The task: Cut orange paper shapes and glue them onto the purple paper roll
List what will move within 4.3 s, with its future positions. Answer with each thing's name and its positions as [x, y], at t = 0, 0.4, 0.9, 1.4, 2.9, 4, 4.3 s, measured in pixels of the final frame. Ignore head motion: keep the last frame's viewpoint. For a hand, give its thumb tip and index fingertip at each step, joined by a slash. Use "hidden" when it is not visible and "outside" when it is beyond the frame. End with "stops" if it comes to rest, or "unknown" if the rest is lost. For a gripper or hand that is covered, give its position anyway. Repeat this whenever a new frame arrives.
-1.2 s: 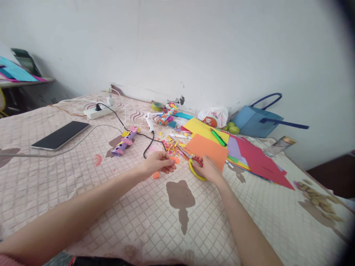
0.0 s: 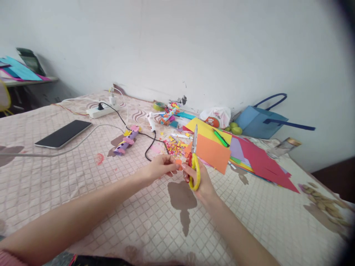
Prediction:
scissors with red and yellow handles: [194, 157] [194, 157] [197, 158] [196, 159] [197, 158] [205, 159] [205, 159]
small orange paper piece: [179, 164] [179, 163] [177, 159] [177, 157] [173, 155] [171, 156] [175, 157]
left hand: [182, 167]/[177, 168] [182, 165]/[178, 167] [181, 161]/[175, 163] [179, 156]/[174, 160] [173, 155]/[169, 158] [172, 153]/[165, 159] [175, 154]/[172, 159]
right hand: [183, 165]/[189, 163] [184, 165]/[191, 162] [195, 158]/[189, 165] [188, 161]/[186, 165] [189, 163]/[189, 163] [189, 159]/[185, 160] [175, 161]/[177, 168]

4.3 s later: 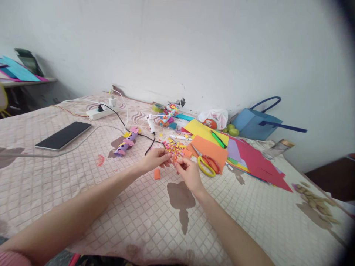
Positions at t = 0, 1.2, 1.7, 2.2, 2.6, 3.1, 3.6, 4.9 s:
scissors with red and yellow handles: [202, 160] [202, 160] [202, 160] [202, 160] [202, 160] [202, 160] [202, 160] [192, 158]
small orange paper piece: [174, 158] [161, 151] [154, 152] stops
small orange paper piece: [157, 174] [157, 174] [156, 174] [166, 162] [171, 159] [173, 163] [173, 158] [176, 161]
left hand: [175, 155]/[171, 160] [162, 149]/[157, 154] [151, 140]/[150, 142] [161, 145]/[159, 149] [171, 158]/[168, 160] [174, 162]/[169, 164] [175, 159]/[169, 160] [179, 161]/[173, 164]
right hand: [175, 162]/[176, 169] [169, 170]/[167, 172] [157, 177]/[162, 169] [167, 166]/[168, 168] [170, 163]/[173, 158] [184, 157]/[183, 160] [203, 164]/[210, 164] [179, 162]/[181, 166]

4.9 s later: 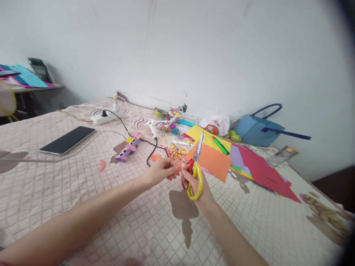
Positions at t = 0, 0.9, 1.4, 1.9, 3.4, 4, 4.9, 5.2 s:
scissors with red and yellow handles: [196, 166] [185, 173] [180, 177] [180, 176] [181, 176] [181, 176] [185, 171] [194, 167]
small orange paper piece: [179, 168] [167, 152] [167, 152] [167, 152] [167, 151] [167, 151] [168, 154] [175, 165]
left hand: [182, 168]/[176, 171] [170, 148]/[167, 152] [170, 149]/[166, 153] [171, 149]/[166, 153] [170, 149]/[167, 152] [169, 147]/[167, 152] [171, 150]/[168, 154] [180, 163]/[175, 166]

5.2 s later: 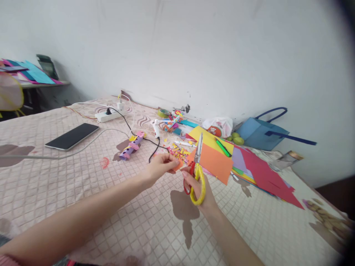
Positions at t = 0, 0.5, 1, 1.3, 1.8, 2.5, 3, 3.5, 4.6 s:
scissors with red and yellow handles: [197, 168] [192, 172] [184, 176] [185, 176] [185, 175] [184, 176] [184, 176] [184, 176] [197, 169]
small orange paper piece: [178, 165] [176, 162] [169, 150] [169, 151] [169, 150] [173, 153] [172, 152] [172, 152] [181, 165]
left hand: [182, 163]/[178, 166] [180, 159]/[176, 163] [172, 148]/[169, 151] [172, 148]/[168, 152] [172, 148]/[168, 152] [175, 152]/[170, 155] [175, 151]/[170, 153] [176, 151]/[170, 153] [183, 166]/[179, 166]
right hand: [183, 172]/[183, 173] [185, 171]/[181, 179] [178, 178]/[180, 189] [179, 178]/[182, 189] [179, 177]/[182, 188] [178, 177]/[176, 186] [178, 177]/[178, 186] [178, 177]/[180, 187] [191, 168]/[184, 175]

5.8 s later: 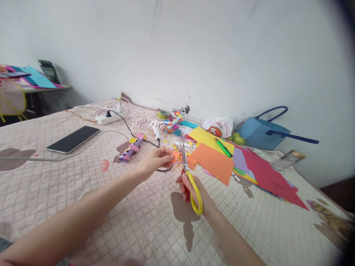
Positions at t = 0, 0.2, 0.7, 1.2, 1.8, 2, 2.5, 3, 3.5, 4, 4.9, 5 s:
small orange paper piece: [175, 157] [174, 156] [172, 156] [170, 153] stops
left hand: [176, 158]/[174, 157] [175, 156]/[173, 158] [175, 154]/[171, 157] [174, 151]/[169, 154] [173, 151]/[169, 154] [174, 151]/[169, 154] [173, 151]/[170, 154] [173, 150]/[170, 153] stops
right hand: [183, 174]/[177, 184] [182, 174]/[177, 184] [180, 176]/[178, 186] [176, 181]/[179, 189] [176, 180]/[180, 190] [176, 180]/[181, 190] [176, 180]/[182, 190] stops

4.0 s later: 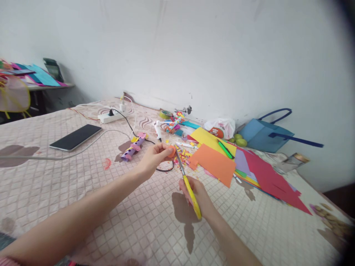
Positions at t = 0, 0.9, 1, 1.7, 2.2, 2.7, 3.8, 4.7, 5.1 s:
scissors with red and yellow handles: [186, 180] [186, 179] [186, 179] [189, 176] [198, 169] [205, 169] [203, 168] [201, 170] [187, 179]
small orange paper piece: [172, 152] [171, 151] [171, 151] [172, 153] [181, 177] [183, 172] [185, 170] [181, 168] [174, 154]
left hand: [175, 149]/[171, 152] [175, 149]/[172, 151] [174, 149]/[172, 151] [175, 150]/[171, 153] [184, 179]/[182, 178] [188, 173]/[183, 174] [184, 166]/[186, 167] [185, 168]/[179, 170] [177, 153]/[172, 156]
right hand: [179, 180]/[184, 191] [179, 181]/[184, 192] [179, 181]/[184, 192] [183, 175]/[183, 188] [184, 177]/[187, 179] [189, 174]/[192, 174] [189, 174]/[192, 173] [191, 171]/[188, 176] [180, 180]/[180, 189]

